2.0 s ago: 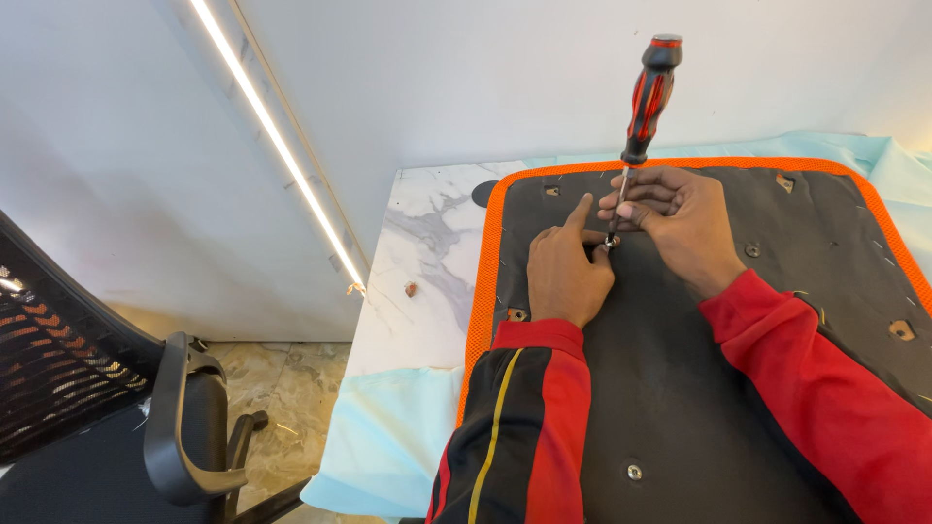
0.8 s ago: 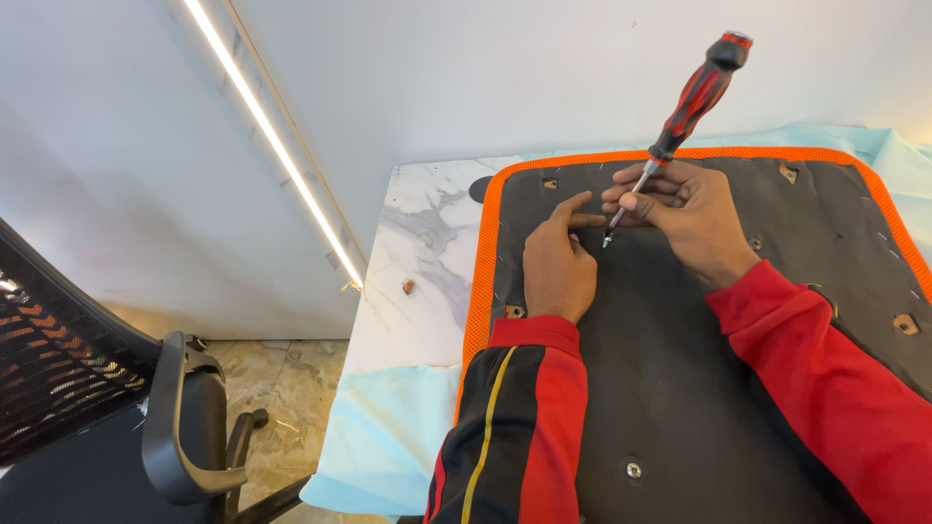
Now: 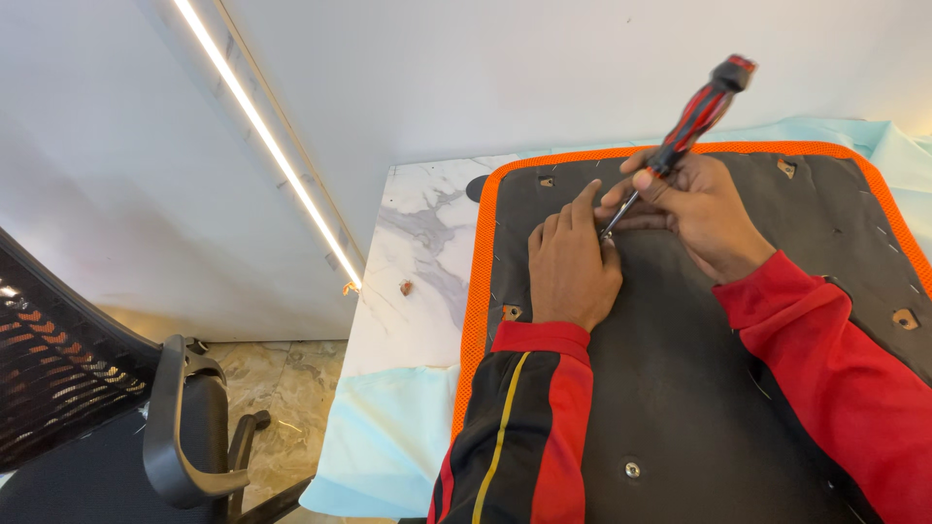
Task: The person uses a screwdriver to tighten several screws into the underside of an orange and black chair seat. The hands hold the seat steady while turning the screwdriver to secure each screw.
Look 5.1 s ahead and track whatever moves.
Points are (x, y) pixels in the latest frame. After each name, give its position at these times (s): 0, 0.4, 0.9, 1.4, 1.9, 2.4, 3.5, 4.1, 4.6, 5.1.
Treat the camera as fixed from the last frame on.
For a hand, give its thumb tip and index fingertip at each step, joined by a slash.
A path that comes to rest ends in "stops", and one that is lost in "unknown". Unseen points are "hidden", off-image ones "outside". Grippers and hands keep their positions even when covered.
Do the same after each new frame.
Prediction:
red and black screwdriver: (674, 147) (672, 142) (667, 141) (643, 140) (634, 141) (632, 138) (632, 142) (637, 139) (653, 138) (639, 140)
left hand: (605, 242)/(593, 188) (619, 239)/(605, 232) (617, 240)/(608, 227) (616, 234)/(599, 224) (614, 244)/(600, 228) (607, 245)/(583, 199) stops
right hand: (643, 172)/(625, 172) (637, 172)/(630, 166) (631, 178)/(628, 166) (618, 196)/(615, 183) (609, 200)/(617, 185) (606, 206)/(614, 190) (613, 206)/(600, 190) (617, 204)/(604, 189) (619, 204)/(602, 184) (608, 203)/(614, 190)

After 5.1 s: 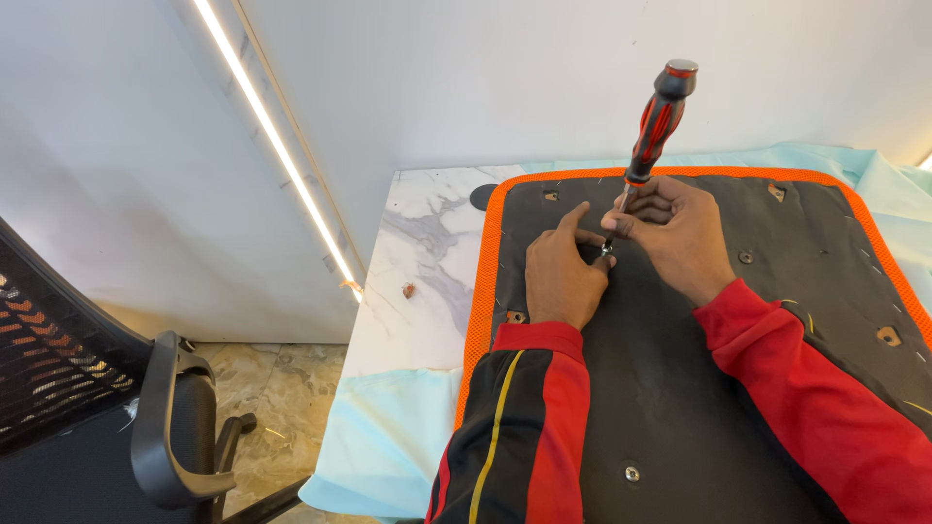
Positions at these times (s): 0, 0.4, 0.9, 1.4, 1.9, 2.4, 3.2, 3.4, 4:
red and black screwdriver: (644, 156) (639, 157) (644, 150) (625, 151) (650, 149) (649, 160) (616, 167) (633, 163) (648, 161)
left hand: (610, 259)/(585, 206) (612, 258)/(587, 208) (606, 254)/(587, 209) (607, 254)/(593, 220) (605, 254)/(600, 222) (605, 252)/(600, 225) (612, 258)/(571, 191) stops

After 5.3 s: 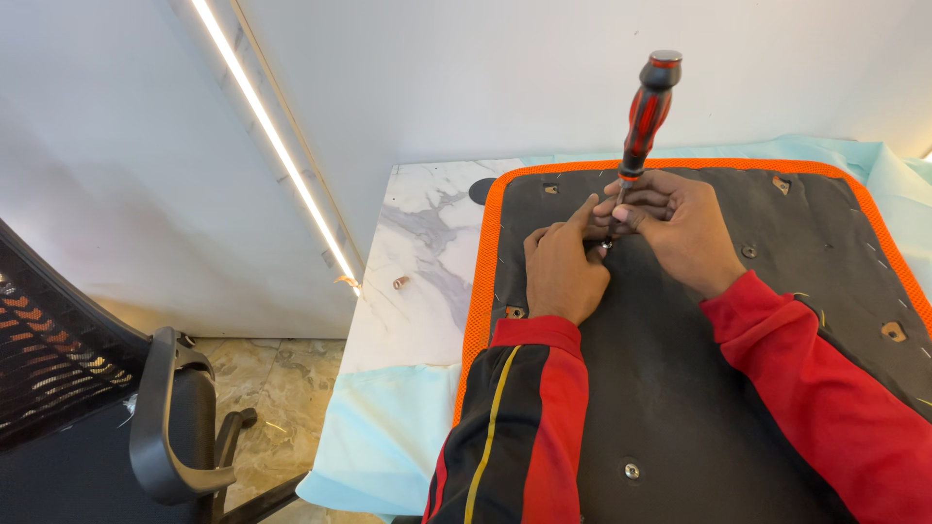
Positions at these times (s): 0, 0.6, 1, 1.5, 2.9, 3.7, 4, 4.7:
red and black screwdriver: (636, 148) (629, 158) (655, 154) (645, 156) (641, 152) (642, 153) stops

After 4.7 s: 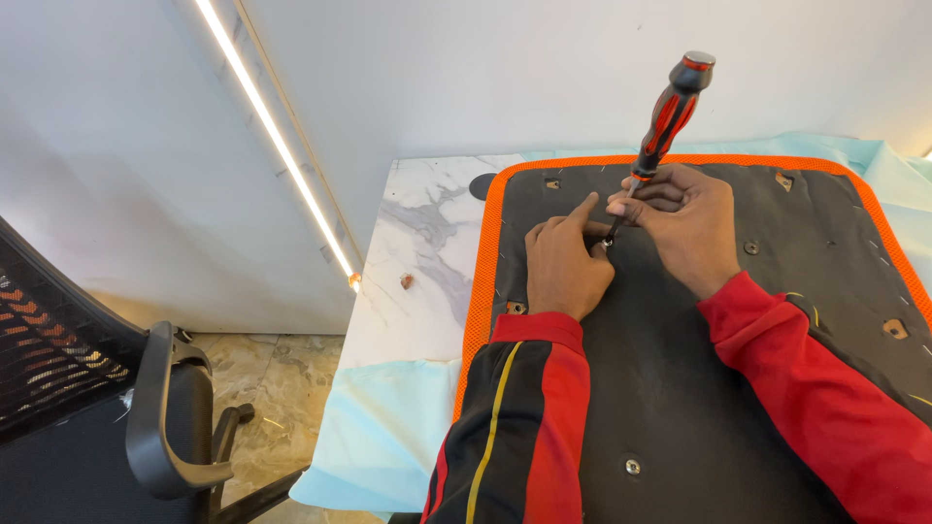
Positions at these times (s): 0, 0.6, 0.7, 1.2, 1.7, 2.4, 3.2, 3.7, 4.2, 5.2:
left hand: (600, 246)/(593, 190) (581, 238)/(590, 193) (576, 238)/(587, 193) (577, 239)/(591, 200) (575, 239)/(592, 201) (596, 245)/(601, 209) (600, 242)/(596, 200) (599, 248)/(594, 203) (600, 244)/(595, 201) (592, 240)/(595, 199)
right hand: (619, 198)/(628, 180) (631, 205)/(620, 183) (626, 202)/(626, 187) (613, 209)/(616, 197) (622, 201)/(611, 186) (627, 202)/(616, 192) (613, 206)/(617, 192) (617, 204)/(612, 179) (628, 203)/(621, 174) (624, 201)/(623, 186)

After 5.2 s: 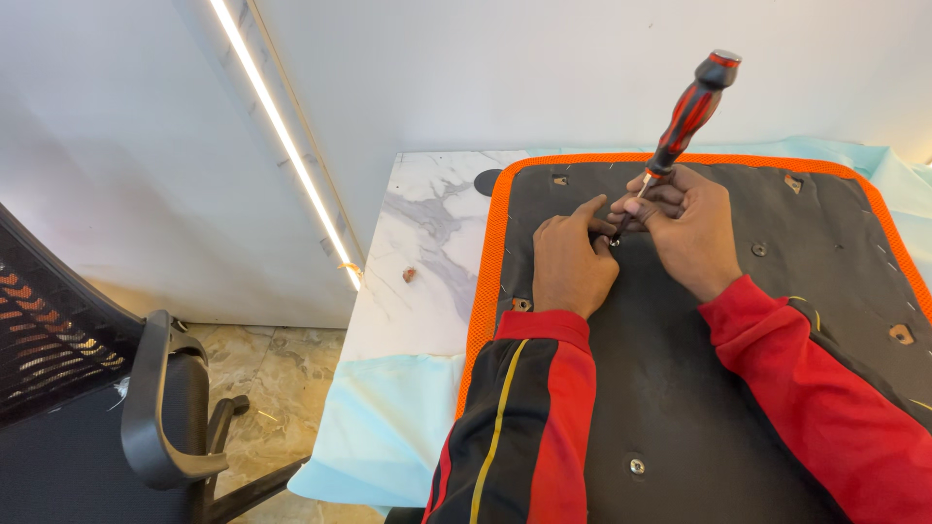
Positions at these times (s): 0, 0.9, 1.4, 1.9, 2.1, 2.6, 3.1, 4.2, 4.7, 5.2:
red and black screwdriver: (668, 148) (661, 144) (664, 150) (666, 149) (652, 150) (631, 170) (780, 128) (859, 181) (894, 177) (871, 168)
dark metal screw: (759, 249) (759, 249) (759, 249) (759, 249) (759, 249) (759, 249) hidden hidden (774, 235) (773, 235)
left hand: (600, 239)/(604, 198) (599, 244)/(588, 191) (594, 239)/(593, 197) (599, 242)/(589, 192) (600, 245)/(589, 189) (606, 247)/(593, 196) (682, 268)/(679, 239) (762, 273)/(759, 250) (763, 276)/(761, 243) (761, 277)/(757, 243)
right hand: (633, 200)/(632, 185) (638, 203)/(628, 173) (631, 205)/(627, 195) (630, 208)/(626, 191) (617, 214)/(630, 199) (611, 224)/(622, 215) (722, 185)/(725, 180) (781, 220)/(797, 215) (795, 220)/(803, 217) (785, 215)/(801, 213)

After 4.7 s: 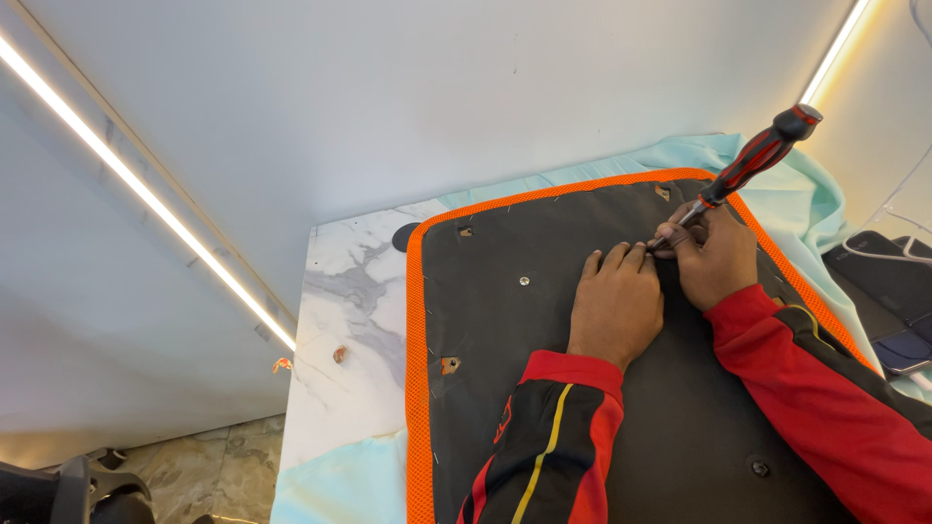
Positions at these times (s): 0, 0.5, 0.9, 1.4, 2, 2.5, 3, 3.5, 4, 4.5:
red and black screwdriver: (730, 179) (710, 176) (697, 172) (682, 170) (668, 173) (671, 184) (690, 168) (684, 174) (681, 171) (687, 166)
left hand: (654, 283)/(646, 254) (652, 285)/(642, 255) (654, 292)/(646, 265) (680, 310)/(659, 256) (684, 312)/(665, 253) stops
right hand: (667, 228)/(674, 224) (658, 226)/(670, 221) (652, 227)/(662, 224) (659, 229)/(664, 223) (652, 228)/(653, 217) (654, 228)/(653, 222) (658, 226)/(665, 199) (660, 224)/(667, 213) stops

